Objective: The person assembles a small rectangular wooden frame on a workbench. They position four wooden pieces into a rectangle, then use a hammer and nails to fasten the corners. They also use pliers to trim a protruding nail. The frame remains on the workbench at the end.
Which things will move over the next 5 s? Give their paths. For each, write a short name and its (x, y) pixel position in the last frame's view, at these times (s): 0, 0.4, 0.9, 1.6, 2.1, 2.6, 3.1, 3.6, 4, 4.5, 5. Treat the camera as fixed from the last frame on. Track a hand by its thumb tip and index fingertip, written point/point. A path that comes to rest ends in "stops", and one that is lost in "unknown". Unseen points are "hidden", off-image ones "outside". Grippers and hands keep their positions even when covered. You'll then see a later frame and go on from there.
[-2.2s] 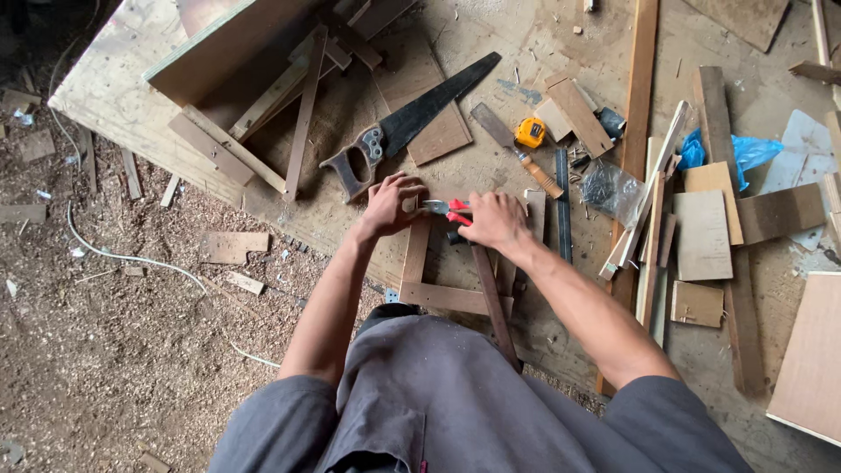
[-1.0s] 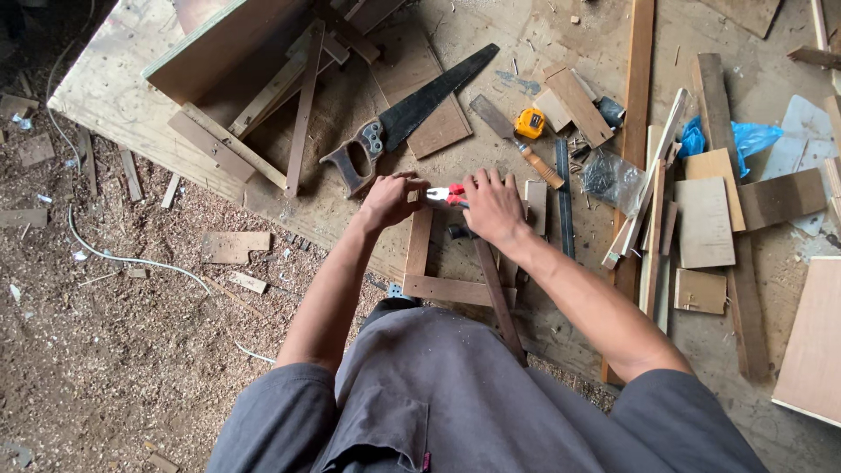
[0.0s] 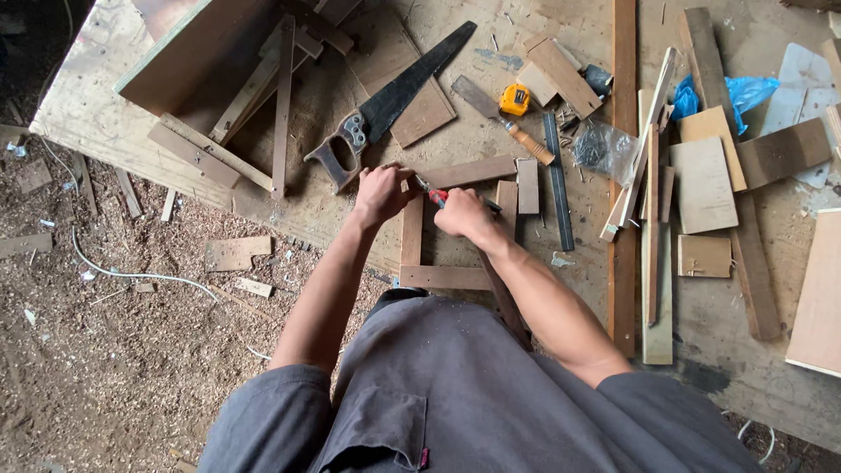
red-handled pliers: (435, 194) (434, 194) (437, 194) (436, 194) (443, 189) (440, 171) (434, 161) (433, 169) (452, 182) (525, 224) (533, 235)
flat wooden slat: (463, 173) (461, 176) (462, 176) (466, 166) (458, 186) (458, 183) (456, 180) (449, 186) (458, 182) (467, 191) (473, 196)
U-shaped wooden frame: (455, 254) (453, 256) (454, 257) (456, 255) (457, 256) (459, 253) (455, 251) (451, 254) (453, 254) (459, 265) (472, 266)
left hand: (420, 197)/(413, 178) (421, 193)/(415, 183) (419, 191)/(414, 183) (414, 200)/(409, 177) (414, 199)/(415, 174) (415, 199)/(417, 172) (413, 198)/(416, 172) (411, 200)/(414, 175) (408, 199)/(412, 173) (425, 215)/(420, 186) (430, 225)/(424, 194)
right hand: (449, 214)/(451, 210) (450, 210)/(455, 218) (451, 212)/(451, 209) (459, 213)/(458, 205) (449, 192)/(456, 180) (458, 158)/(451, 154) (439, 149)/(437, 148) (443, 160)/(438, 158) (471, 195)/(456, 186) (507, 237)/(529, 222) (506, 250)/(535, 230)

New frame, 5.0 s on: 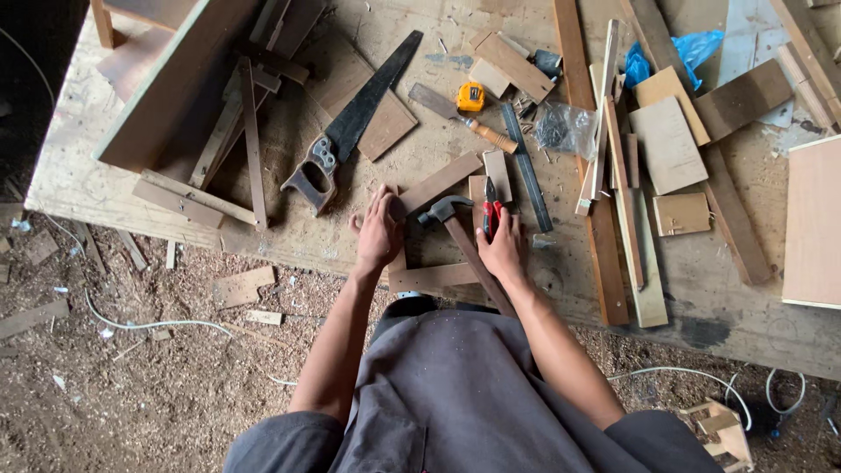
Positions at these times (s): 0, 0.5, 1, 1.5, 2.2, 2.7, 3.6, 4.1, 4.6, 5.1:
claw hammer with wooden handle: (467, 247) (467, 247) (473, 240) (488, 209) (457, 168) (491, 153) (440, 167) (383, 194) (305, 223) (399, 237)
flat wooden slat: (436, 184) (434, 190) (410, 186) (386, 180) (385, 190) (393, 227) (400, 244) (414, 249) (421, 253) (419, 258)
left hand: (400, 221)/(389, 192) (406, 232)/(393, 208) (420, 230)/(376, 218) (419, 222)/(386, 227) (394, 219)/(405, 196) (409, 222)/(385, 222) (385, 242)/(387, 248) (412, 251)/(358, 251) (419, 254)/(364, 250) (416, 257)/(366, 248)
right hand: (480, 230)/(504, 205) (462, 256)/(481, 239) (505, 287)/(498, 242) (472, 216)/(478, 212) (441, 161)/(435, 169) (484, 136)/(477, 146) (420, 128)/(418, 154) (340, 179)/(357, 196) (257, 228)/(278, 237) (379, 247)/(395, 246)

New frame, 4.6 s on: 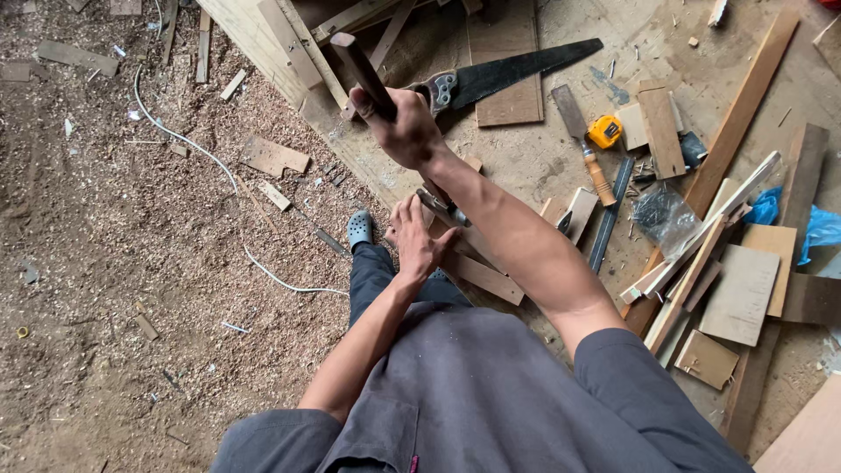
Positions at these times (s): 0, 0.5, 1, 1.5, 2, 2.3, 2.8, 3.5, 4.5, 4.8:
claw hammer with wooden handle: (397, 131) (467, 204) (476, 235) (480, 247) (499, 195) (503, 176) (605, 153) (634, 153) (579, 136) (577, 136)
flat wooden slat: (460, 234) (460, 233) (479, 222) (486, 225) (542, 225) (567, 238) (589, 217) (600, 208) (588, 224) (609, 236)
U-shaped wooden frame: (484, 258) (484, 258) (484, 258) (484, 258) (484, 258) (490, 258) (480, 239) (490, 217) (499, 198) (516, 215)
left hand: (457, 234)/(416, 195) (452, 234)/(419, 194) (436, 232)/(420, 198) (438, 236)/(423, 198) (470, 286)/(458, 245) (494, 296)/(512, 273) (459, 262)/(477, 259) (487, 271)/(482, 251) (454, 255)/(463, 213) (481, 264)/(486, 223)
right hand: (363, 101)/(367, 125) (449, 198)/(459, 208) (465, 261)/(466, 251) (465, 271)/(469, 261) (496, 177)/(491, 197) (490, 148)/(492, 163) (630, 110)/(608, 152) (658, 109)/(634, 149) (594, 76)/(578, 120) (585, 72)/(574, 120)

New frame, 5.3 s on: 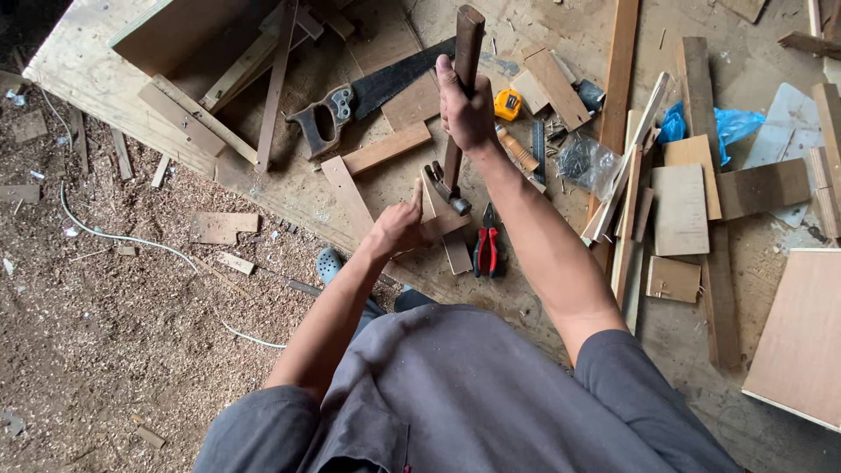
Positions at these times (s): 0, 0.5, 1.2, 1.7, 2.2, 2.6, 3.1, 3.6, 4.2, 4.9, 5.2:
claw hammer with wooden handle: (459, 121) (448, 112) (445, 107) (444, 128) (512, 231) (534, 240) (536, 262) (544, 261) (555, 263) (597, 247) (558, 235)
flat wooden slat: (445, 221) (449, 237) (451, 230) (457, 234) stops
U-shaped wooden frame: (381, 201) (381, 201) (381, 201) (381, 201) (381, 201) (381, 201) (381, 201) (381, 201) (381, 201) (420, 175) (422, 172)
left hand: (419, 230)/(415, 179) (437, 250)/(424, 163) (438, 233)/(411, 160) (437, 230)/(419, 169) (438, 226)/(427, 168) (431, 202)/(446, 184) (440, 177)/(441, 180) (438, 192)/(439, 191) (481, 158)/(494, 106) (426, 241)/(422, 203) (429, 231)/(425, 205)
right hand: (444, 61)/(453, 102) (436, 61)/(449, 101) (432, 51)/(437, 96) (427, 93)/(430, 131) (522, 234)/(517, 254) (555, 241)/(540, 258) (529, 285)/(520, 286) (521, 278)/(516, 285) (511, 277)/(514, 285) (596, 231)/(570, 255) (511, 222)/(518, 224)

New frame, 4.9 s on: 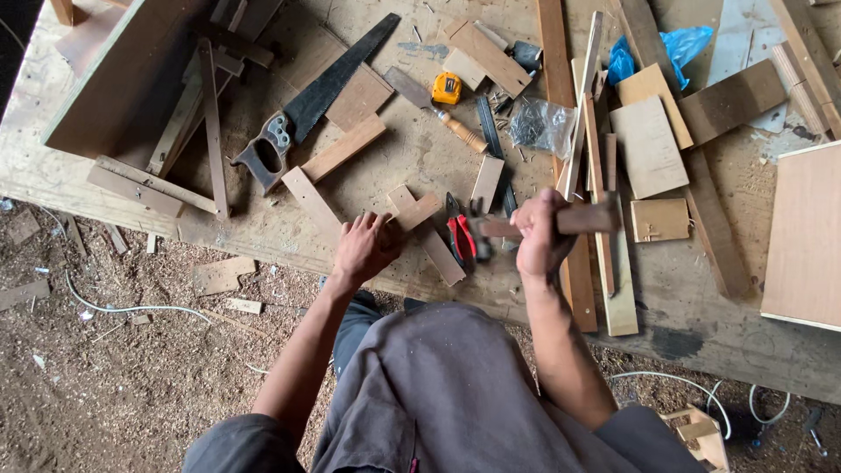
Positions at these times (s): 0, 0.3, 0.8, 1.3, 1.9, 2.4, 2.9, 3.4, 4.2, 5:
claw hammer with wooden handle: (539, 223) (509, 217) (499, 199) (491, 192) stops
flat wooden slat: (427, 235) (427, 235) (427, 235) (424, 232) (460, 223) (416, 209) (416, 209) (420, 213) (383, 186) (393, 203)
U-shaped wooden frame: (348, 200) (349, 197) (348, 198) (344, 205) (379, 244) (371, 242) (369, 243) (368, 248) (378, 253) (403, 270)
left hand: (400, 249)/(387, 213) (400, 239)/(389, 215) (399, 239)/(386, 216) (390, 249)/(378, 221) (425, 289)/(416, 270) (417, 292)/(412, 266) (417, 292)/(413, 263) (388, 219)/(371, 183) (337, 188)/(306, 171) (356, 226)/(358, 191)
right hand: (548, 200)/(534, 229) (468, 211)/(482, 208) (450, 172)/(458, 155) (434, 260)/(447, 236) (464, 242)/(484, 228) (419, 238)/(441, 217) (417, 237)/(439, 215) (428, 269)/(451, 229) (417, 278)/(444, 259) (441, 208)/(435, 181)

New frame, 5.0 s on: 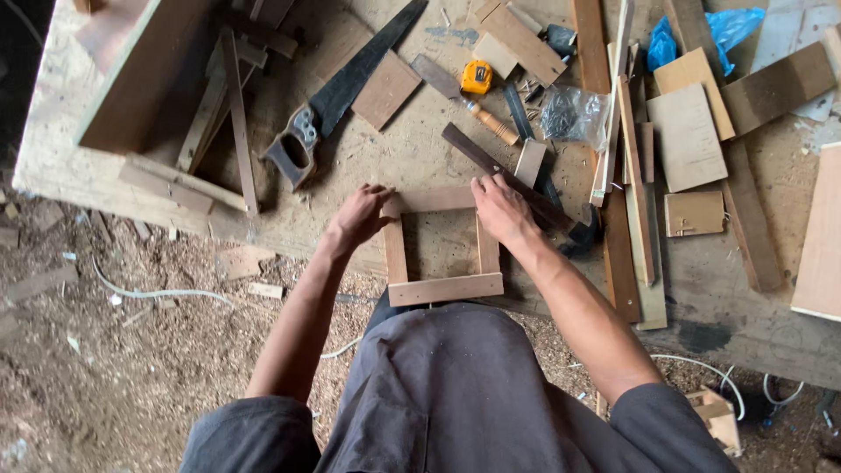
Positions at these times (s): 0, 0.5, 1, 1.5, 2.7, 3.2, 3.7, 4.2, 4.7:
claw hammer with wooden handle: (519, 188) (519, 188) (519, 188) (519, 188) (519, 188) (519, 188) (519, 188) (516, 165) (627, 170)
flat wooden slat: (436, 200) (432, 193) (432, 194) (426, 178) (422, 167) (421, 167) (419, 165) (430, 161) (430, 161)
U-shaped wooden frame: (443, 265) (444, 251) (442, 256) (435, 245) (421, 232) stops
left hand: (394, 222)/(394, 187) (391, 215)/(389, 190) (377, 212)/(386, 186) (372, 190)/(384, 164) (370, 178)/(373, 152) (371, 179)/(373, 152) (371, 178)/(373, 145) (395, 161)/(385, 137) (568, 223)/(566, 185)
right hand: (482, 202)/(475, 175) (481, 200)/(474, 175) (477, 202)/(471, 176) (467, 189)/(468, 162) (472, 182)/(472, 151) (473, 182)/(470, 152) (473, 182)/(474, 147) (535, 193)/(545, 174) (613, 178)/(617, 176)

